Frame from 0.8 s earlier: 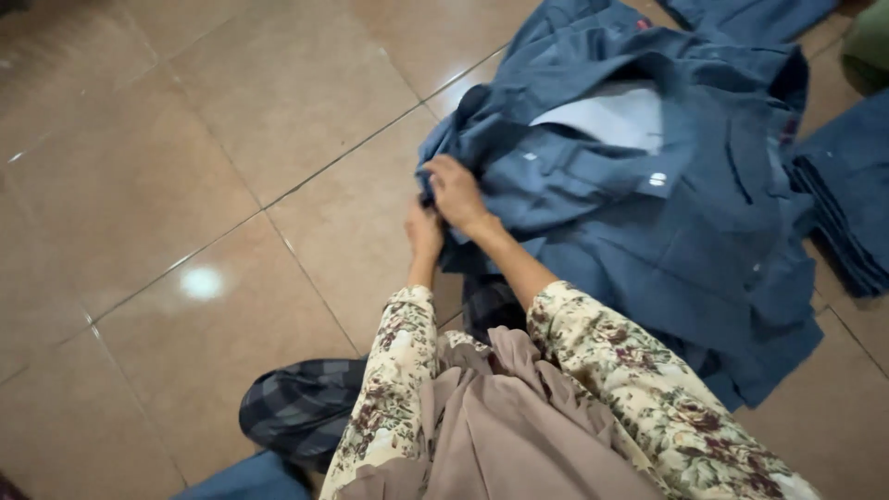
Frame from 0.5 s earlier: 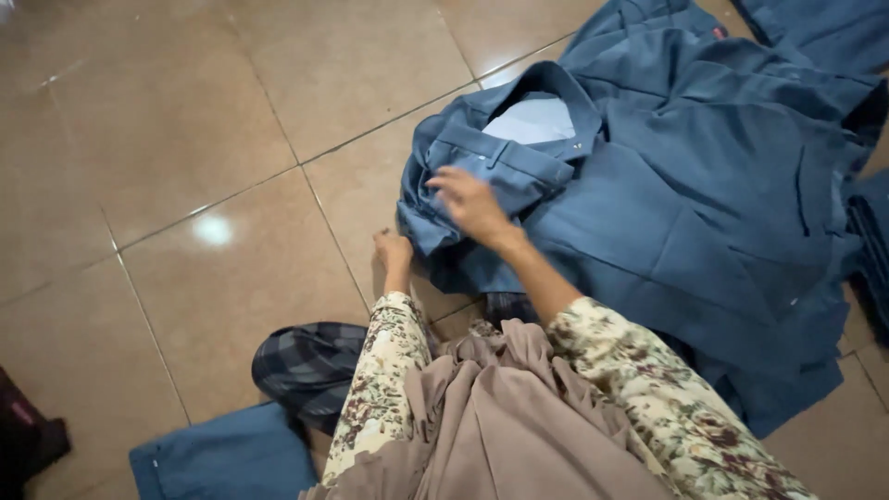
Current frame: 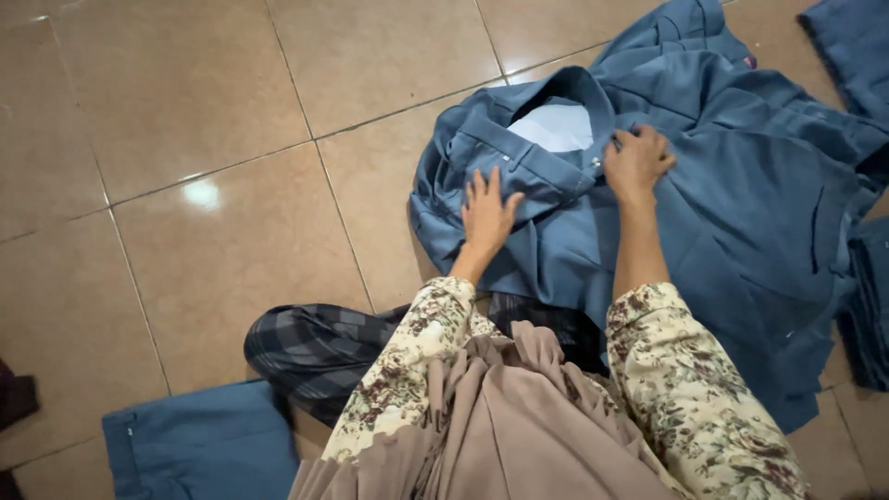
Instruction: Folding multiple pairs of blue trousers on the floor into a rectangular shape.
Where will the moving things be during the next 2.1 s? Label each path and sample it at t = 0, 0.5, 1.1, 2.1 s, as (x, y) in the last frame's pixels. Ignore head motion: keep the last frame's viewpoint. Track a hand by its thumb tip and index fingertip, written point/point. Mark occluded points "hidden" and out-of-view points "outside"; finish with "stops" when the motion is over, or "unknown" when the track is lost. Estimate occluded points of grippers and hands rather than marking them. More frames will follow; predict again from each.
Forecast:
unfolded blue trousers: (674, 236) (599, 210) (540, 216) (522, 246)
left hand: (522, 195)/(496, 169) (354, 205)/(354, 207) (325, 242)/(322, 244) (322, 240)/(328, 251)
right hand: (610, 146)/(614, 136) (504, 126)/(506, 116) (420, 194)/(433, 182) (408, 293)/(393, 282)

